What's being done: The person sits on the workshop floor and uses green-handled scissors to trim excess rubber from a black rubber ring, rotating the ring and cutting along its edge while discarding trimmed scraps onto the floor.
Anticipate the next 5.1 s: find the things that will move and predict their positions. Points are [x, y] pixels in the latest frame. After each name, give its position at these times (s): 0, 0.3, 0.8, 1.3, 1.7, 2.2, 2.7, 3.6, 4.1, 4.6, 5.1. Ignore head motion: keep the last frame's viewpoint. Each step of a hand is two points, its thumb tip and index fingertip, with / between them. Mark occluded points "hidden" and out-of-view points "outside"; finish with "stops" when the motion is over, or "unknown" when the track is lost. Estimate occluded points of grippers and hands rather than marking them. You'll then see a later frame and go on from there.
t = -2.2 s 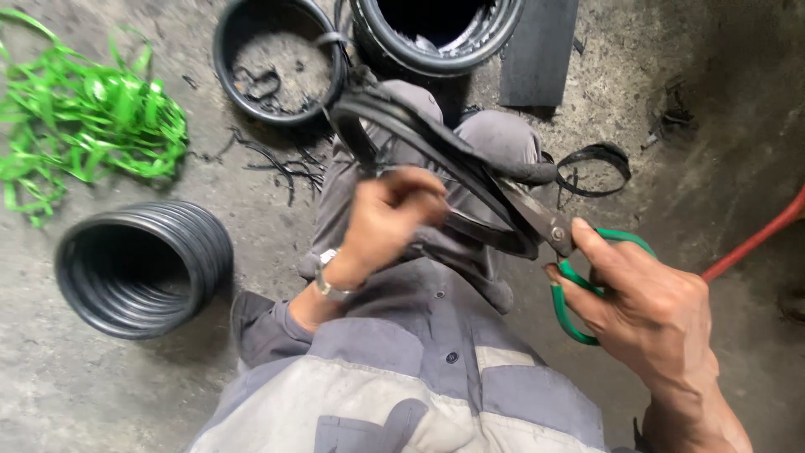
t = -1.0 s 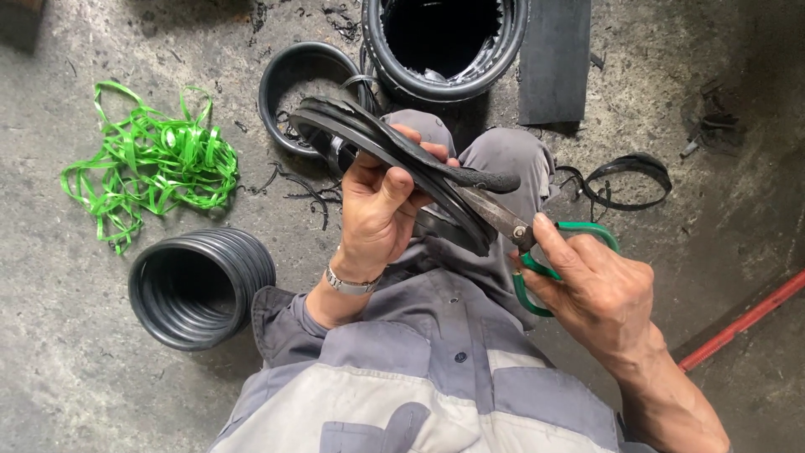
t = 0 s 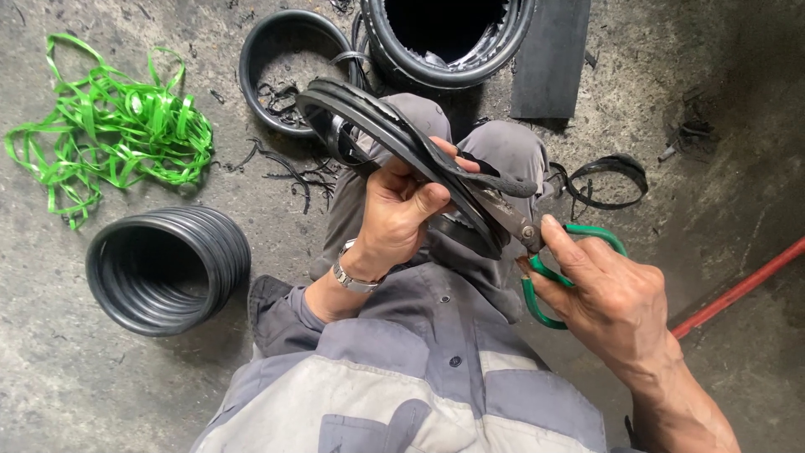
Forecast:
black rubber ring: [402, 160] [421, 174] [421, 178] [420, 173] [420, 173] [421, 168] [425, 175] [443, 199] [419, 169] [422, 160] [423, 153]
green-handled scissors: [528, 233] [529, 228] [577, 205] [551, 248] [546, 247] [543, 244] [540, 241] [536, 228] [570, 232] [546, 245] [541, 237]
left hand: [441, 194]/[451, 152] [478, 225]/[481, 194] [470, 241]/[464, 173] [418, 182]/[447, 141] [427, 185]/[454, 153] [435, 193]/[463, 158] [457, 206]/[480, 175] [499, 267]/[512, 231] [416, 189]/[450, 148] [414, 170]/[447, 132] [423, 171]/[452, 134]
right hand: [529, 275]/[545, 220] [533, 273]/[548, 213] [565, 254]/[589, 198] [549, 284]/[572, 234] [550, 288]/[567, 235] [550, 286]/[564, 233] [549, 288]/[560, 232] [543, 275]/[557, 217] [555, 266]/[584, 213] [543, 276]/[566, 229] [548, 274]/[564, 225]

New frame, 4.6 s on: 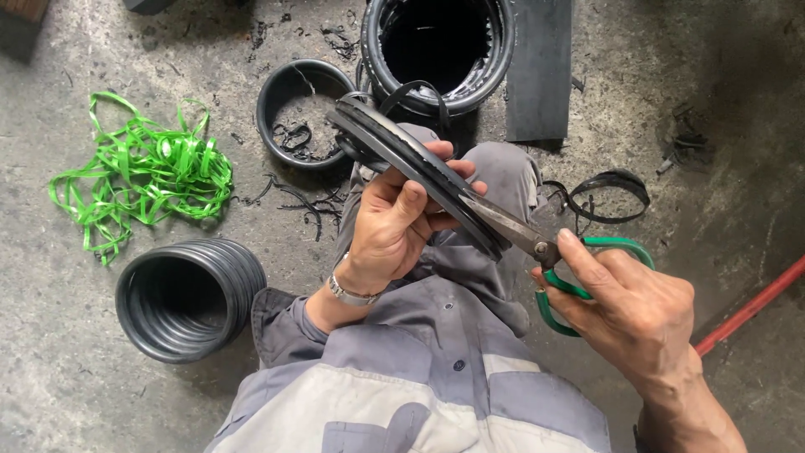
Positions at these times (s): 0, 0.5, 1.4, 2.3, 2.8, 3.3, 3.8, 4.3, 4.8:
black rubber ring: [420, 174] [421, 167] [426, 167] [435, 175] [449, 185] [425, 179] [420, 169] [427, 170] [430, 171]
green-handled scissors: [543, 250] [539, 244] [538, 237] [538, 236] [534, 225] [581, 216] [548, 249] [537, 243] [555, 240]
left hand: [412, 183]/[442, 147] [421, 184]/[448, 149] [442, 195]/[467, 162] [479, 223]/[496, 190] [506, 261]/[518, 220] [402, 173]/[434, 146] [391, 155]/[419, 128] [402, 165]/[427, 138] [412, 172]/[436, 143]
right hand: [543, 282]/[561, 234] [549, 280]/[560, 231] [548, 283]/[555, 225] [548, 283]/[556, 227] [546, 276]/[554, 217] [570, 254]/[599, 202] [544, 275]/[568, 231] [537, 279]/[557, 230] [545, 266]/[571, 219]

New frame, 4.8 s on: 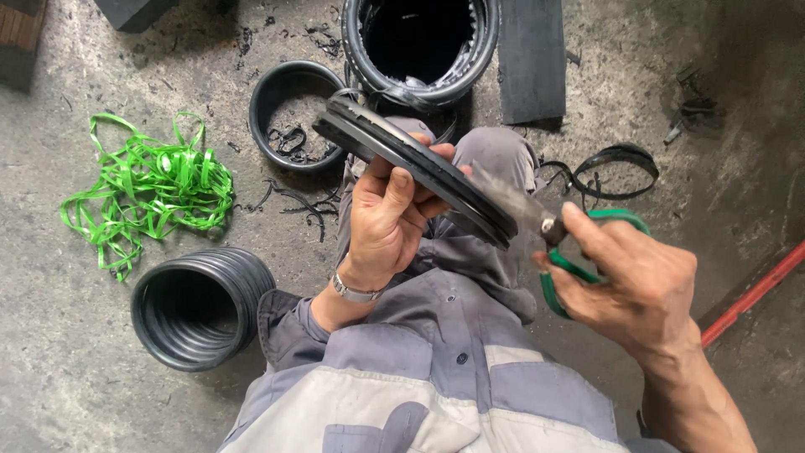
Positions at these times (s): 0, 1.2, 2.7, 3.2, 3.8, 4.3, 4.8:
black rubber ring: [416, 170] [424, 176] [434, 180] [450, 191] [416, 183] [423, 177] [426, 176]
green-handled scissors: [550, 226] [537, 233] [536, 231] [531, 225] [579, 204] [553, 241] [543, 234]
left hand: [398, 173]/[420, 141] [425, 193]/[444, 162] [474, 223]/[485, 193] [514, 260]/[524, 238] [387, 184]/[414, 152] [421, 190]/[442, 156] [436, 198]/[454, 166]
right hand: [543, 253]/[563, 204] [544, 266]/[554, 214] [555, 279]/[553, 216] [553, 276]/[549, 212] [569, 245]/[596, 186] [557, 273]/[570, 221] [561, 278]/[563, 218]

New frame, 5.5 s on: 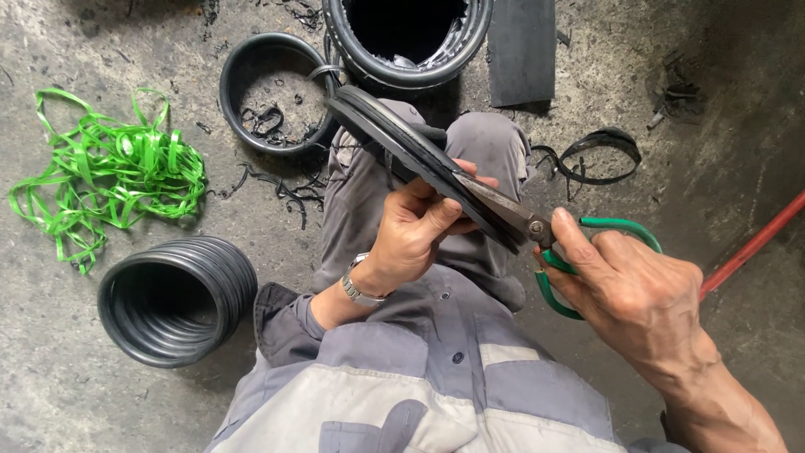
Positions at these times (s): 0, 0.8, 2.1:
black rubber ring: [426, 167] [437, 172] [444, 209]
green-handled scissors: [537, 228] [536, 220] [570, 168]
left hand: [456, 200]/[471, 169] [479, 220]/[491, 201] [448, 256]/[478, 183]
right hand: [552, 275]/[558, 215] [554, 269]/[555, 208] [558, 206]/[582, 158]

